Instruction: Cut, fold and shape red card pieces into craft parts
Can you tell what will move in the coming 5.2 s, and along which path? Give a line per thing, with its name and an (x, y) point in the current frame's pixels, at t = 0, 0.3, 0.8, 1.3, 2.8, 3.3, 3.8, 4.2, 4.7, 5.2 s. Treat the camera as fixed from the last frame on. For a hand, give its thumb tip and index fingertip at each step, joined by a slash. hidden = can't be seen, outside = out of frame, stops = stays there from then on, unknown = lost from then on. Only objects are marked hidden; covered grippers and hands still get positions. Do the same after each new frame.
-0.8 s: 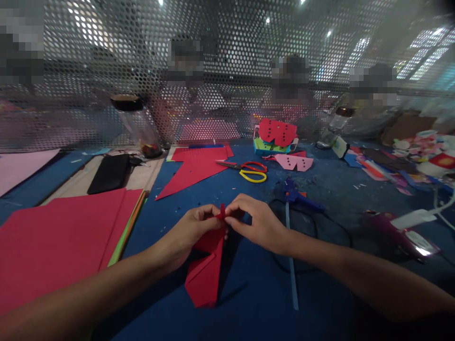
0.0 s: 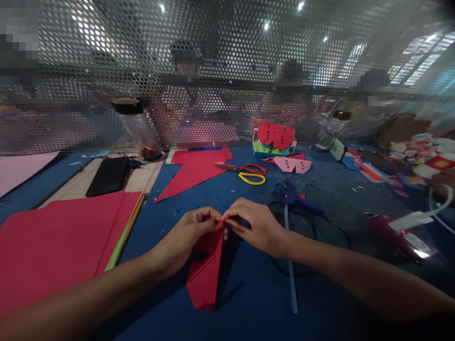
red card glasses cutout: (208, 263) (213, 262) (208, 265) (211, 264) (225, 259) (225, 259) (227, 257) (230, 255) (229, 246) (228, 239)
left hand: (226, 220)/(224, 224) (227, 219)/(224, 223) (230, 224)/(223, 227) (228, 219)/(223, 224) (231, 220)/(224, 226) (231, 219)/(223, 227) (229, 217)/(222, 226) (229, 217)/(221, 227) (225, 211)/(216, 222) (221, 205)/(217, 212)
right hand: (227, 222)/(223, 222) (228, 221)/(223, 221) (229, 226)/(224, 223) (229, 224)/(223, 222) (229, 219)/(230, 222) (226, 219)/(231, 225) (226, 216)/(232, 224) (226, 216)/(232, 223) (224, 218)/(234, 226) (226, 222)/(232, 228)

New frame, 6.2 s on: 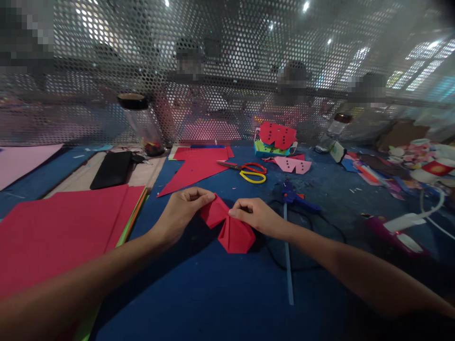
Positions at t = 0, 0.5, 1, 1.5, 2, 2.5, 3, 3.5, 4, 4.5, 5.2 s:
red card glasses cutout: (228, 221) (232, 217) (233, 213) (215, 219) (219, 226) (219, 203) (234, 202) (233, 196) (229, 194) (227, 192) (220, 196)
blue hot glue gun: (291, 194) (291, 194) (291, 194) (291, 194) (291, 194) (291, 194) (291, 194) (291, 194) (291, 194) (299, 182) (264, 207)
left hand: (218, 195)/(215, 199) (218, 195)/(219, 186) (217, 201)/(219, 196) (212, 191)/(212, 191) (218, 195)/(216, 196) (220, 192)/(222, 189) (219, 193)/(221, 190) (216, 193)/(213, 199) (214, 191)/(210, 197) (213, 190)/(210, 194) (206, 190)/(204, 195)
right hand: (228, 213)/(235, 220) (230, 206)/(239, 215) (238, 190)/(236, 206) (241, 192)/(233, 196) (232, 215)/(226, 214) (236, 207)/(229, 206) (241, 193)/(237, 192) (278, 175)/(272, 173) (300, 204)/(298, 194) (294, 191)/(292, 186) (255, 219)/(258, 219)

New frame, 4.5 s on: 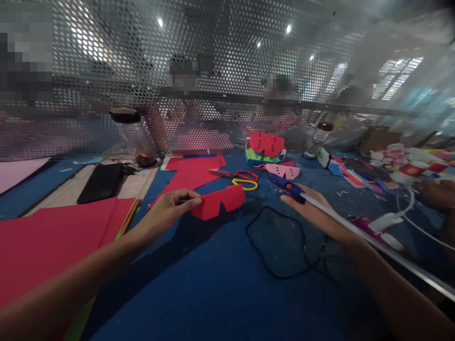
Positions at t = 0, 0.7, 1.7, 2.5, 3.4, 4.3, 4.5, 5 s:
blue hot glue gun: (289, 188) (255, 214) (249, 219) stops
right hand: (284, 197)/(283, 192) (247, 226)/(251, 227) (244, 227)/(260, 231) stops

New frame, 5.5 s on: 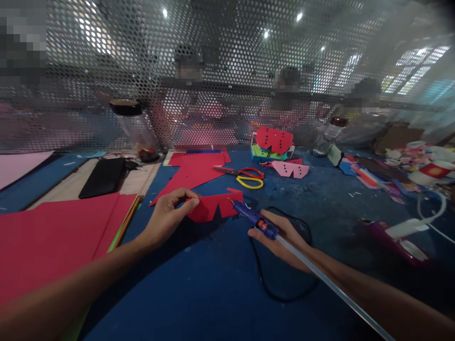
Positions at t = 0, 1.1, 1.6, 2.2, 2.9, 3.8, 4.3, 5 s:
red card glasses cutout: (215, 205) (200, 185) (202, 187) (203, 189) (203, 192) (207, 197) stops
blue hot glue gun: (255, 219) (242, 235) (241, 238) (239, 238) (242, 233) (254, 207) (251, 210) (251, 212)
left hand: (200, 200)/(199, 203) (181, 185)/(181, 190) (184, 188)/(183, 192) (184, 188)/(185, 192) (187, 189)/(186, 194) (191, 193)/(189, 198) (195, 195)/(192, 201) (194, 195)/(192, 200)
right hand: (249, 232)/(265, 233) (240, 257)/(247, 254) (239, 257)/(252, 254) (238, 257)/(250, 255) (240, 252)/(247, 251) (247, 221)/(253, 223) (244, 223)/(259, 225) (244, 228)/(255, 229)

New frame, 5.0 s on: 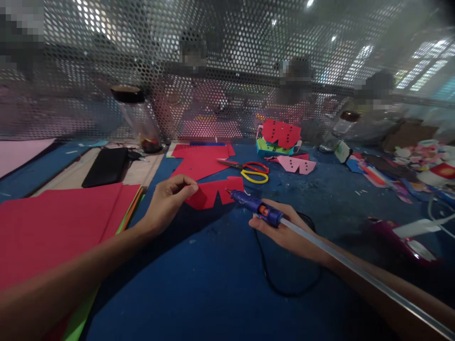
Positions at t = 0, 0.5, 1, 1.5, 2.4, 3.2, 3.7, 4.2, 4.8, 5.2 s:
red card glasses cutout: (215, 191) (208, 182) (200, 174) (187, 164) (182, 171) (184, 168) (202, 177) (216, 196) stops
blue hot glue gun: (257, 207) (246, 229) (233, 223) (234, 208) (220, 204) (219, 204) (250, 195) (262, 208) (257, 212) (256, 212)
left hand: (199, 187)/(197, 193) (189, 180)/(188, 184) (181, 175)/(181, 177) (167, 165)/(164, 168) (169, 167)/(169, 170) (170, 168)/(169, 171) (183, 176)/(183, 181) (200, 189)/(197, 195) stops
right hand: (250, 222)/(260, 223) (245, 250)/(251, 246) (232, 248)/(238, 244) (230, 225)/(235, 227) (217, 217)/(224, 217) (217, 218)/(229, 220) (241, 212)/(244, 212) (253, 220)/(263, 223) (253, 222)/(261, 221) (252, 222)/(260, 221)

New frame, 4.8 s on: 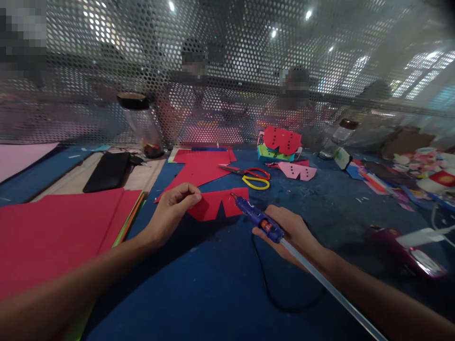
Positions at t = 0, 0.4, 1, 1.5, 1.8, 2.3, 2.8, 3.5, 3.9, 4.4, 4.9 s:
red card glasses cutout: (219, 203) (219, 203) (219, 201) (219, 201) (219, 201) (214, 195) (217, 198) stops
right hand: (255, 229)/(264, 228) (254, 229)/(262, 227) (256, 228)/(265, 227) (256, 226)/(267, 229) (256, 228)/(268, 230) (254, 234)/(265, 237) (255, 229)/(270, 233) (255, 231)/(274, 235) stops

